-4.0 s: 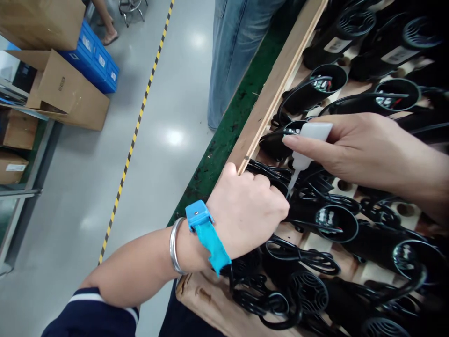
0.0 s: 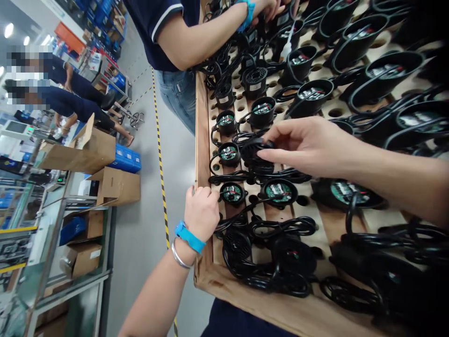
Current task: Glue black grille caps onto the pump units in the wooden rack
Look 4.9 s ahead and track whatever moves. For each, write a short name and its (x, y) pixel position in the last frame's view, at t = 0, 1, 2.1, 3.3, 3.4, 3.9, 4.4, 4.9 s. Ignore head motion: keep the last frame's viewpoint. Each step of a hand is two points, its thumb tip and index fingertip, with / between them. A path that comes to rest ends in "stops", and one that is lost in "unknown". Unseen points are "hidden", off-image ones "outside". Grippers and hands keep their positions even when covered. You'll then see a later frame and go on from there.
round black grille cap: (264, 152) (260, 258) (271, 191) (233, 194) (234, 196) (235, 194) (230, 193) (245, 197)
left hand: (214, 198)/(218, 200) (258, 255)/(252, 232) (216, 196)/(219, 196) (218, 197)/(218, 203) (217, 196)/(219, 204) (214, 202)/(219, 209) (240, 222)/(244, 214) (262, 225)/(259, 214)
right hand: (257, 152)/(260, 151) (271, 284)/(225, 239) (258, 199)/(253, 183) (235, 204)/(235, 190) (235, 207)/(236, 192) (235, 202)/(232, 186) (228, 192)/(235, 194) (248, 194)/(235, 189)

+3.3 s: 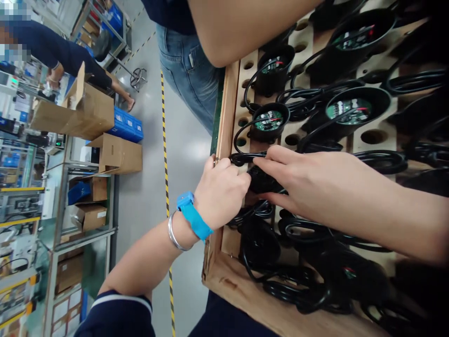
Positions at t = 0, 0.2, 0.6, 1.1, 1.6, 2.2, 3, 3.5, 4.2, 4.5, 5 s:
round black grille cap: (261, 179) (261, 181) (264, 178) (257, 177) (272, 182) (266, 181) (263, 180) (254, 179) (259, 176) (250, 180) hidden
left hand: (240, 181)/(238, 188) (240, 179)/(239, 189) (238, 189)/(241, 198) (269, 217)/(273, 206) (297, 223)/(291, 206) (277, 199)/(274, 192) (274, 243)/(266, 179) (251, 216)/(242, 173) (251, 227)/(258, 173) (245, 217)/(237, 162) (258, 237)/(263, 171)
right hand: (262, 192)/(266, 174) (261, 195)/(267, 175) (263, 189)/(263, 168) (260, 177)/(266, 180) (285, 181)/(264, 171) (296, 180)/(266, 174) (286, 202)/(268, 181) (275, 201)/(266, 186) (265, 208)/(255, 186) (272, 209)/(254, 182) (271, 213)/(252, 184)

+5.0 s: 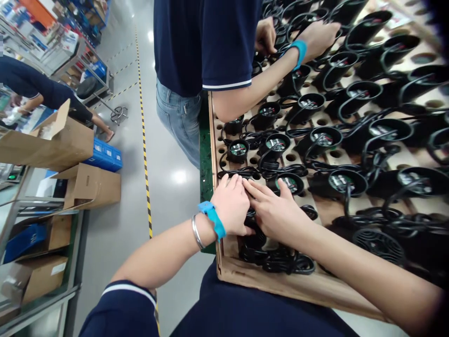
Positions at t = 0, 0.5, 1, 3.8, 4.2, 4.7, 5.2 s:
left hand: (254, 231)/(246, 182) (264, 241)/(248, 181) (277, 252)/(255, 182) (258, 214)/(250, 187) (257, 215)/(252, 186) stops

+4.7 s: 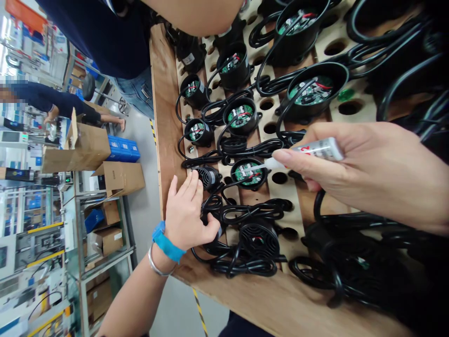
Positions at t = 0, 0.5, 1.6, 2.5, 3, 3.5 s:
white glue bottle with long nozzle: (309, 154) (307, 154) (304, 150) hidden hidden (253, 116)
left hand: (208, 214)/(207, 182) (208, 215)/(206, 182) (207, 217)/(206, 181) (207, 217)/(204, 182) (238, 192)/(215, 187) (229, 190)/(228, 192)
right hand: (272, 156)/(300, 169) (275, 154)/(308, 171) (274, 141)/(313, 161) unknown

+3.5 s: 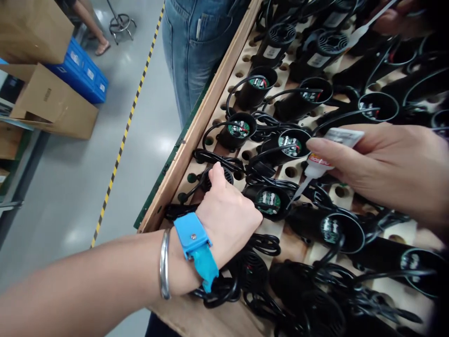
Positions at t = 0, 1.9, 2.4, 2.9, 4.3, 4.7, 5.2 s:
white glue bottle with long nozzle: (330, 150) hidden outside outside hidden hidden hidden
round black grille cap: (261, 171) hidden hidden (417, 252) (365, 246) (293, 206) (292, 206)
left hand: (240, 203)/(231, 203) (221, 195)/(216, 185) (272, 168)/(262, 160) unknown

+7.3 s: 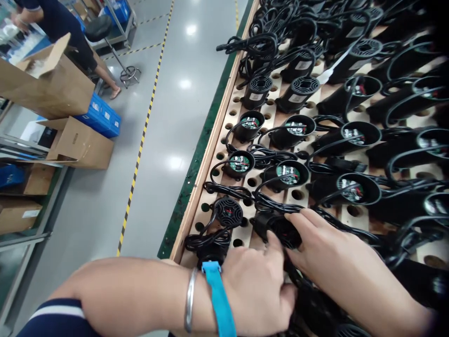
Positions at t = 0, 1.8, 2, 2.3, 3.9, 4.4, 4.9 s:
round black grille cap: (284, 229) (278, 233) (271, 231) (272, 227) (309, 245) (341, 261) (341, 261)
left hand: (293, 289)/(277, 234) (291, 285)/(280, 276) (291, 295)/(272, 271) (280, 279)/(265, 263) (278, 255)/(283, 220) (284, 263)/(279, 228) (276, 263)/(277, 237)

